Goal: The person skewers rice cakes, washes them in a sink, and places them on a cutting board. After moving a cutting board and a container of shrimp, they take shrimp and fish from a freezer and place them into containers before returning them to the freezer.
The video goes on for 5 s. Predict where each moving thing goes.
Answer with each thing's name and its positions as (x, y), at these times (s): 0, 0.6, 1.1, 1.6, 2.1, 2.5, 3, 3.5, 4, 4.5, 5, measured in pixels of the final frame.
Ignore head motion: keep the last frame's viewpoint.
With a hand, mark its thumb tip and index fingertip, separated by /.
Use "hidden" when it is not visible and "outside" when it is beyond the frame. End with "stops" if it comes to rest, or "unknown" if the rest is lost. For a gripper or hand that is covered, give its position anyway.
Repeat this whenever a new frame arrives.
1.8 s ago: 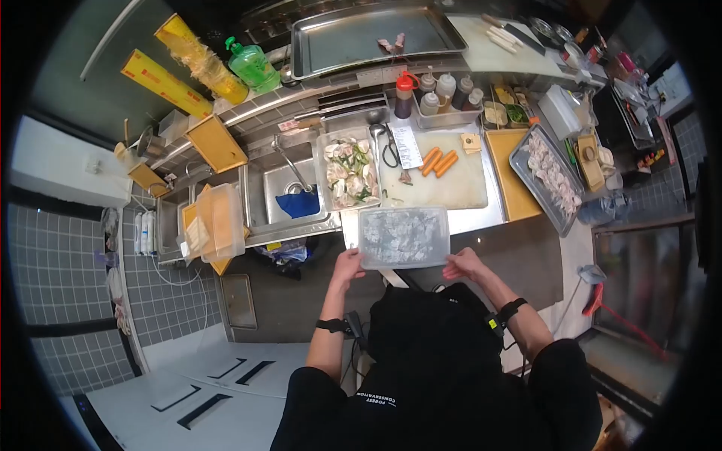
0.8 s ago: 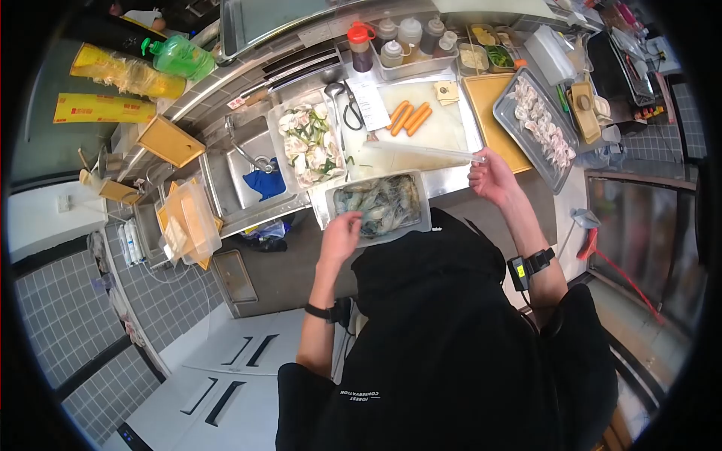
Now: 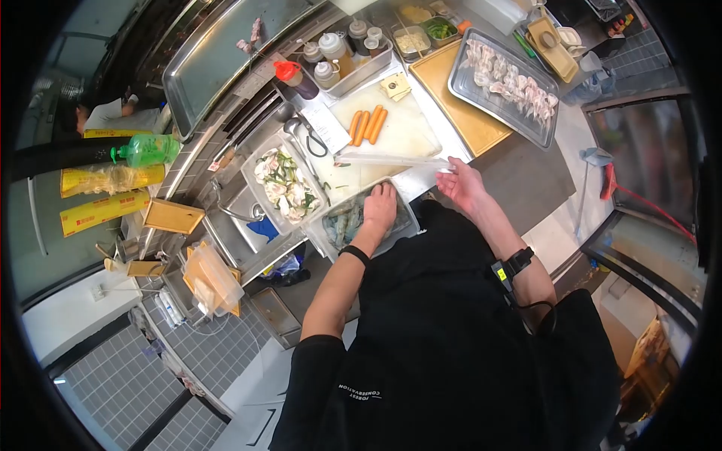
translucent plastic lid: (391, 161) (393, 153) (390, 155) (386, 154) (367, 162) (367, 164) (364, 159) (365, 157) (365, 156) (379, 140) (386, 135)
raw shrimp with orange head: hidden hidden (375, 212) (370, 211) (353, 214) (331, 222) (290, 225) (263, 248) (269, 252) (277, 258) (277, 272)
left hand: (390, 199)/(389, 191) (388, 209)/(387, 196) (367, 215)/(367, 213) (364, 220)/(363, 213) (349, 231)/(344, 219) (333, 231)/(323, 221) (282, 238)/(278, 225) (253, 254)/(248, 238) (248, 255)/(251, 241) (257, 262)/(260, 250) (259, 275)/(262, 265)
right hand: (450, 158)/(444, 167) (444, 153)/(440, 148) (443, 161)/(440, 155) (427, 166)/(428, 157) (421, 168)/(410, 162) (411, 163)/(403, 160) (408, 162)/(401, 157) (406, 165)/(404, 159) (404, 155)/(401, 143) (400, 148)/(391, 136) (384, 208)/(388, 204)

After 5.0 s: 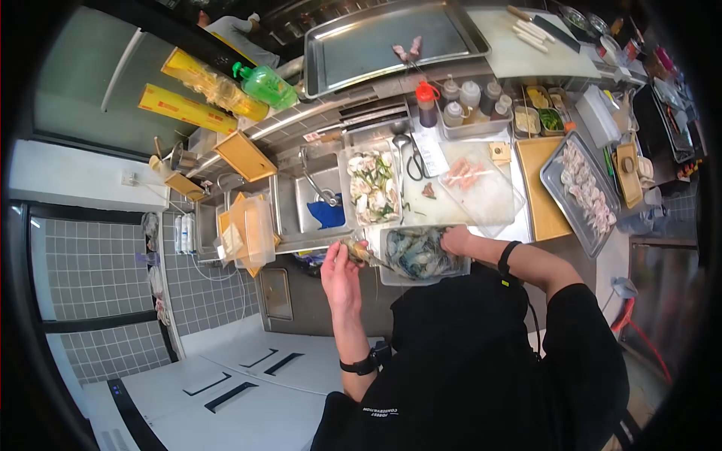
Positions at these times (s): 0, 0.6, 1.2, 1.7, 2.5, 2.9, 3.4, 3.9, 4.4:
raw shrimp with orange head: (359, 251) (362, 251) (373, 241) (371, 237) (431, 253) (443, 259) (419, 265) (456, 236) (450, 245)
grey raw shrimp: hidden hidden hidden (441, 235) (454, 257) (460, 262) (453, 259) (464, 236) (465, 239)
left hand: (342, 246)/(348, 239) (343, 245)/(349, 239) (361, 238)/(360, 226) (360, 236)/(360, 225) (440, 261)/(426, 240) (452, 261)/(443, 246) (418, 267)/(411, 259) (469, 261)/(463, 248) (461, 258)/(452, 253)
right hand: (448, 248)/(452, 246) (452, 250)/(450, 245) (455, 254)/(455, 250) (452, 233)/(461, 244) (465, 252)/(464, 257) (471, 271)/(476, 268) (468, 263)/(471, 265) (472, 251)/(467, 244) (477, 249)/(472, 238)

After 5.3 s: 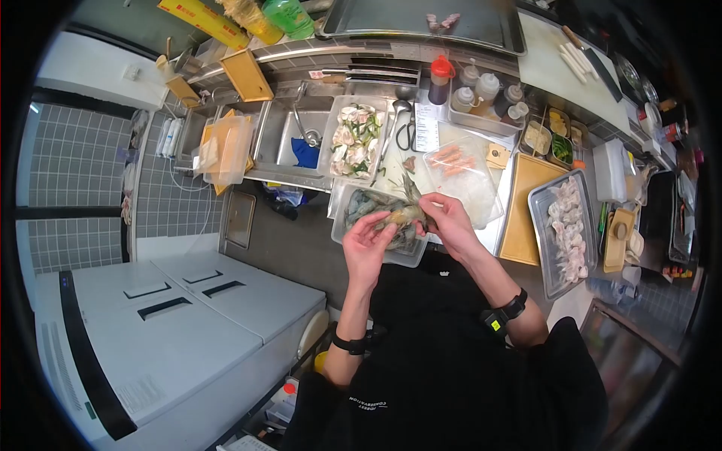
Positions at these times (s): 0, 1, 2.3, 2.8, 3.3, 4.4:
raw shrimp with orange head: (397, 216) (362, 211) (255, 213) hidden hidden hidden
left hand: (393, 227)/(386, 211) (362, 221)/(354, 207) (248, 213)/(251, 211) (356, 217)/(355, 199) (374, 232)/(375, 212) (360, 203)/(358, 204)
right hand: (423, 200)/(416, 202) (427, 203)/(428, 194) (421, 219)/(419, 221) (428, 232)/(425, 231) (508, 251)/(505, 252) (410, 228)/(412, 229)

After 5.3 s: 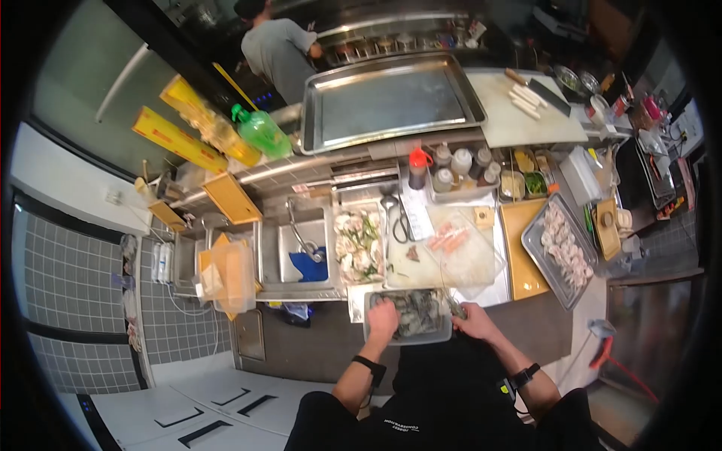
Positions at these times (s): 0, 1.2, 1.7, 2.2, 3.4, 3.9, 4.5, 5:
bunch of raw shrimp: (456, 308) (428, 308) (436, 307) (447, 298) (414, 322) (392, 313) (391, 319) (343, 334)
left hand: (395, 309)/(386, 304) (403, 326)/(403, 315) (384, 320)/(380, 311) (387, 319)/(388, 313) (408, 330)/(406, 314) (380, 299)/(397, 304) (388, 305)/(391, 298) (339, 317)/(338, 312)
right hand: (452, 318)/(455, 318) (428, 322)/(431, 313) (433, 318)/(437, 308) (437, 307)/(440, 301) (417, 335)/(419, 324) (397, 325)/(403, 311) (390, 329)/(395, 300) (455, 315)/(456, 312)

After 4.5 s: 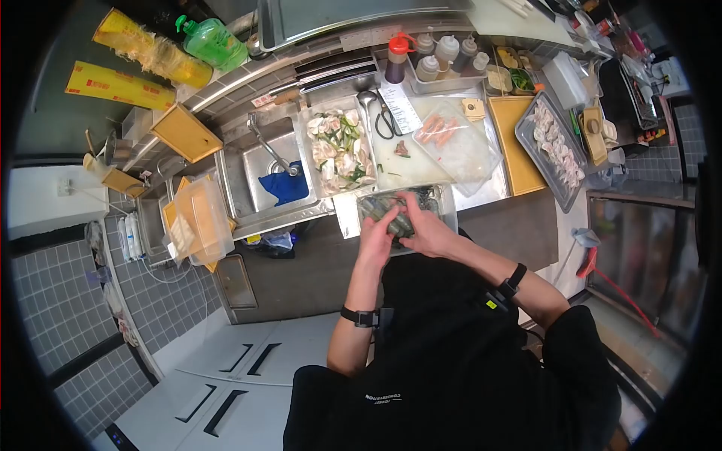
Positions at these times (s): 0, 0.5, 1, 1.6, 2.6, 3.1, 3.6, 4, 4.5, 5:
clear plastic tub of raw shrimp: (405, 215) (405, 215) (405, 215) (405, 215) (408, 221) (420, 229) (489, 286) (506, 309) (511, 289) (495, 243)
translucent plastic lid: (457, 147) (457, 147) (462, 149) (432, 207) (414, 215) (433, 225) (504, 286) (516, 309) (522, 290) (504, 243)
bunch of raw shrimp: (399, 223) (344, 253) (349, 283) (333, 251) (348, 227) (329, 257) (454, 252) (473, 235) (490, 219) (440, 277)
steel freezer door: hidden hidden hidden hidden hidden hidden hidden (465, 223) (465, 229) (433, 260)
left hand: (393, 206)/(393, 199) (336, 233)/(332, 227) (339, 266)/(334, 263) (331, 230)/(323, 226) (369, 235)/(360, 232) (336, 243)/(326, 238) (446, 256)/(458, 244) (480, 206)/(478, 202) (482, 226)/(486, 217) (442, 283)/(440, 270)
right hand: (402, 235)/(401, 199) (466, 211)/(466, 209) (473, 187)/(476, 187) (462, 185)/(455, 179) (449, 217)/(457, 216) (451, 237)/(444, 223) (500, 312)/(498, 303) (506, 333)/(506, 330) (506, 310)/(502, 307) (499, 260)/(498, 256)

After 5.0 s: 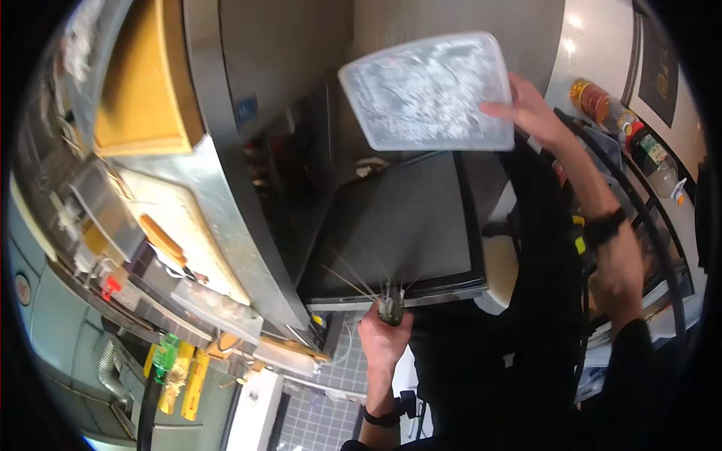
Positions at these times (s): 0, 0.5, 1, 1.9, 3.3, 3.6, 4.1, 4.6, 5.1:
clear plastic tub of raw shrimp: (429, 95) (363, 181) (378, 210) (383, 111) (348, 111) stops
translucent plastic lid: (429, 92) (365, 180) (383, 208) (383, 110) (348, 110) stops
bunch of raw shrimp: (391, 307) (411, 321) (325, 271) (350, 306) (361, 308) (367, 310) stops
steel freezer door: (397, 231) (397, 254) (406, 264) (391, 240) (382, 243) (400, 250) (394, 248) (400, 254) (399, 251)
white lidded plastic container: hidden (281, 120) (281, 120) (281, 120) (288, 138) (324, 142) (397, 119) (383, 120) (385, 125)
left hand: (403, 313)/(389, 289) (416, 327)/(404, 301) (341, 262)/(333, 258) (365, 289)/(368, 298) (377, 290)/(380, 296) (373, 294)/(371, 297) (376, 297)/(362, 299) (373, 302)/(371, 305) (369, 297)/(371, 303)
right hand: (483, 106)/(481, 82) (391, 177)/(393, 150) (411, 205)/(401, 174) (411, 106)/(411, 94) (288, 151)/(303, 147) (370, 164)/(369, 152) (441, 129)/(435, 118) (422, 127)/(432, 128) (424, 135)/(423, 131)

